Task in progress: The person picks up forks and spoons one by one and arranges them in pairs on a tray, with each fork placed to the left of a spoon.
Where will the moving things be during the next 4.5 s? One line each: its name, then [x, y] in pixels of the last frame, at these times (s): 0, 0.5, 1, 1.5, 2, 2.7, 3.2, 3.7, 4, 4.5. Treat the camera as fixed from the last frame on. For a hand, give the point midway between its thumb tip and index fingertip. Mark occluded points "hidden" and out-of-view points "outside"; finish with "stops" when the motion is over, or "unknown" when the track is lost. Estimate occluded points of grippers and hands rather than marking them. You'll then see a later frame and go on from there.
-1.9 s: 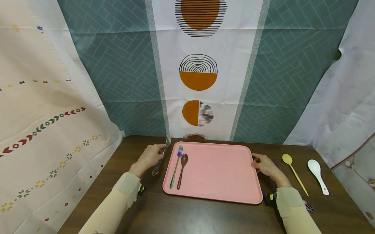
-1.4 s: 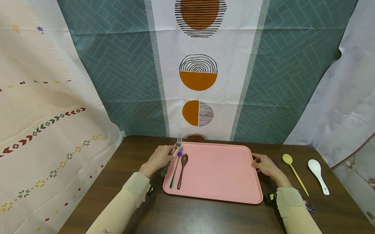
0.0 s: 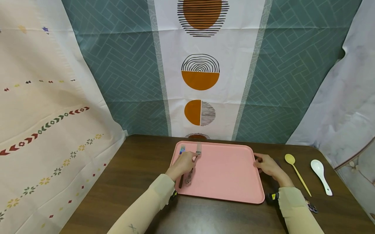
left hand: [195, 159] [198, 164] [199, 168] [199, 168] [198, 168] [197, 162] [189, 154] [179, 148] [174, 148] [172, 152]

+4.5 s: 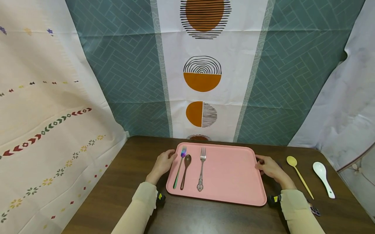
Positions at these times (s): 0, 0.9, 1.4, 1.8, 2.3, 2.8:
right hand: [254, 161] [254, 161] [253, 162] [254, 161] [268, 156] [281, 156]

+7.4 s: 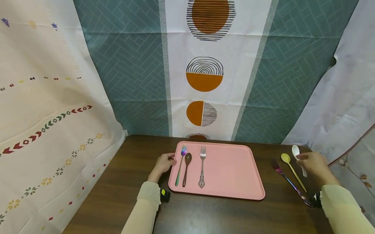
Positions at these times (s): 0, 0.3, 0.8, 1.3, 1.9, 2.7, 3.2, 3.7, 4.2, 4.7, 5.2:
white ceramic soup spoon: [299, 160] [292, 156] [280, 155] [272, 154] [258, 154] [242, 155] [238, 157] [231, 159] [223, 162] [218, 165] [215, 169]
right hand: [298, 159] [290, 157] [278, 155] [269, 155] [255, 155] [240, 157] [235, 159] [229, 161] [221, 163] [217, 167] [213, 170]

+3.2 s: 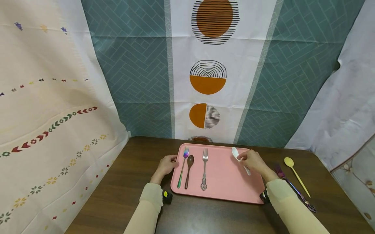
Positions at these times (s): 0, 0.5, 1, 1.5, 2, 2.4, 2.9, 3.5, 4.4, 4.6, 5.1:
white ceramic soup spoon: [240, 160] [234, 161] [226, 164] [221, 168] [217, 171] [215, 172] stops
right hand: [238, 162] [231, 163] [224, 166] [219, 170] [215, 172] [213, 175] [211, 175] [210, 176] [209, 177] [209, 177] [212, 167]

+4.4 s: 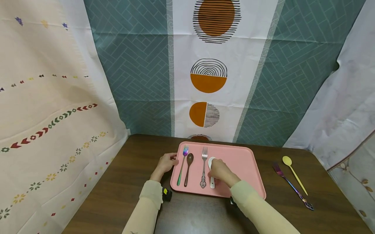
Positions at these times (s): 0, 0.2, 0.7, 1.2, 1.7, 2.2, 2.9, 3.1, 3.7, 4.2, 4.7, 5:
right hand: [209, 175] [209, 175] [211, 165] [216, 162] [224, 160] [235, 159] [250, 159] [253, 159] [265, 161] [274, 164] [280, 168] [281, 170]

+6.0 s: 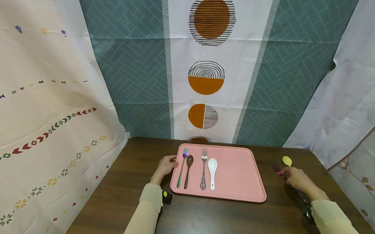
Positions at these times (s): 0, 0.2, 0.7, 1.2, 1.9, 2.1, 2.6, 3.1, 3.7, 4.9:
ornate iridescent purple fork: [291, 186] [291, 186] [292, 186] [292, 185] [289, 183] [283, 181] [274, 177] [266, 173] [258, 170] [240, 169]
right hand: [284, 178] [284, 176] [284, 176] [284, 176] [281, 173] [276, 169] [267, 167] [259, 165] [251, 163] [235, 165]

